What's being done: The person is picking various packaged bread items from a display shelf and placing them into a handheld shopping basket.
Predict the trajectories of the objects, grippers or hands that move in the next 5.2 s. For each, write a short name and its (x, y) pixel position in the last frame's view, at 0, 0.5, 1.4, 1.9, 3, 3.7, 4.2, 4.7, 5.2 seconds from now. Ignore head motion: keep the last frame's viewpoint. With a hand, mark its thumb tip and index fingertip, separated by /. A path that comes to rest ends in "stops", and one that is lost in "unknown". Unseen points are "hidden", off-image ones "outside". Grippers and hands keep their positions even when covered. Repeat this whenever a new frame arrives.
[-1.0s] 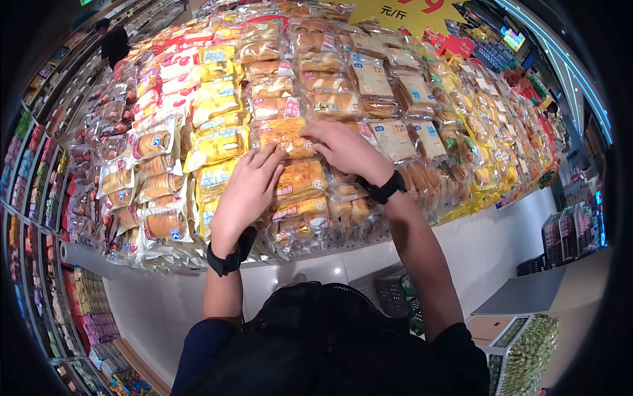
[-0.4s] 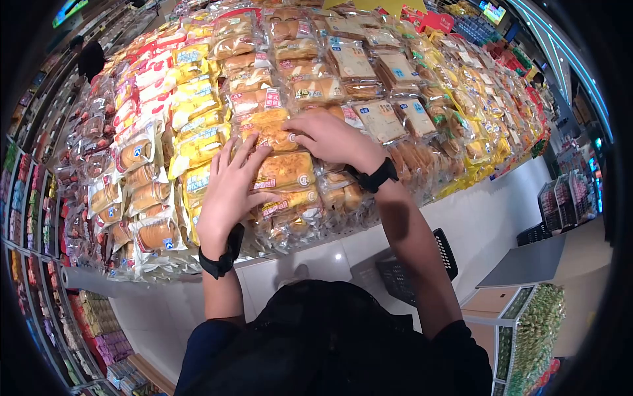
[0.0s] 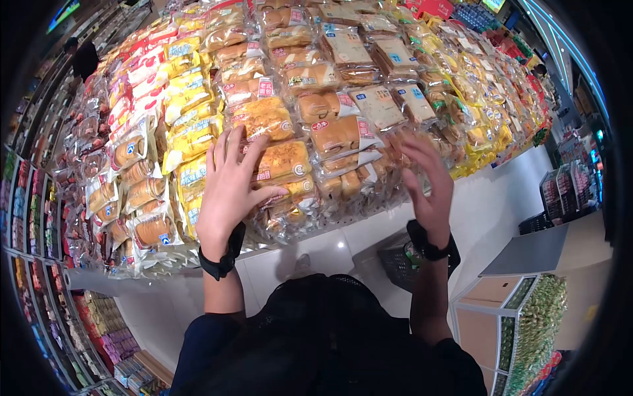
black shopping basket with green handle: (408, 263) (439, 260) (442, 262) (451, 244) (480, 230) (478, 224) (470, 223) (457, 226) (457, 224)
left hand: (281, 187)/(265, 136) (416, 282)/(423, 266) (426, 277)/(436, 272) (447, 251)/(446, 251) (487, 232)/(485, 233) (495, 229)/(490, 227) (496, 226)/(490, 222) (484, 224)/(486, 226) (485, 221)/(486, 225)
right hand: (408, 172)/(407, 149) (434, 286)/(444, 278) (424, 288)/(424, 288) (448, 268)/(448, 270) (489, 245)/(487, 244) (496, 236)/(494, 237) (467, 238)/(466, 239) (439, 238)/(439, 241) (444, 233)/(443, 237)

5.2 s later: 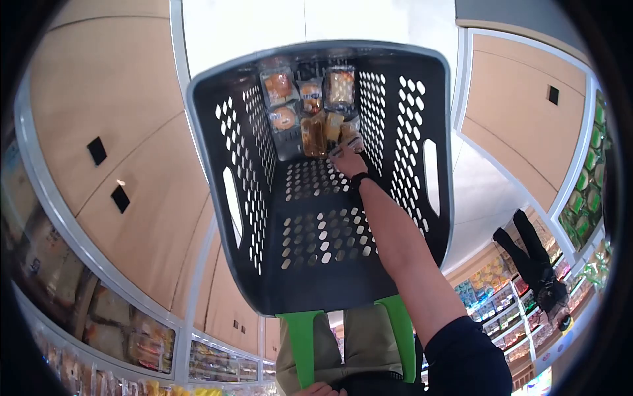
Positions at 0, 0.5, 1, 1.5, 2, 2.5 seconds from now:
black shopping basket with green handle: (322, 178) (337, 193) (373, 183) stops
clear packet of white sandwich bread: (345, 147) (336, 170) outside outside outside outside
left hand: (329, 395)/(345, 388) outside unknown
right hand: (330, 156)/(340, 142) (355, 200)/(351, 188) unknown

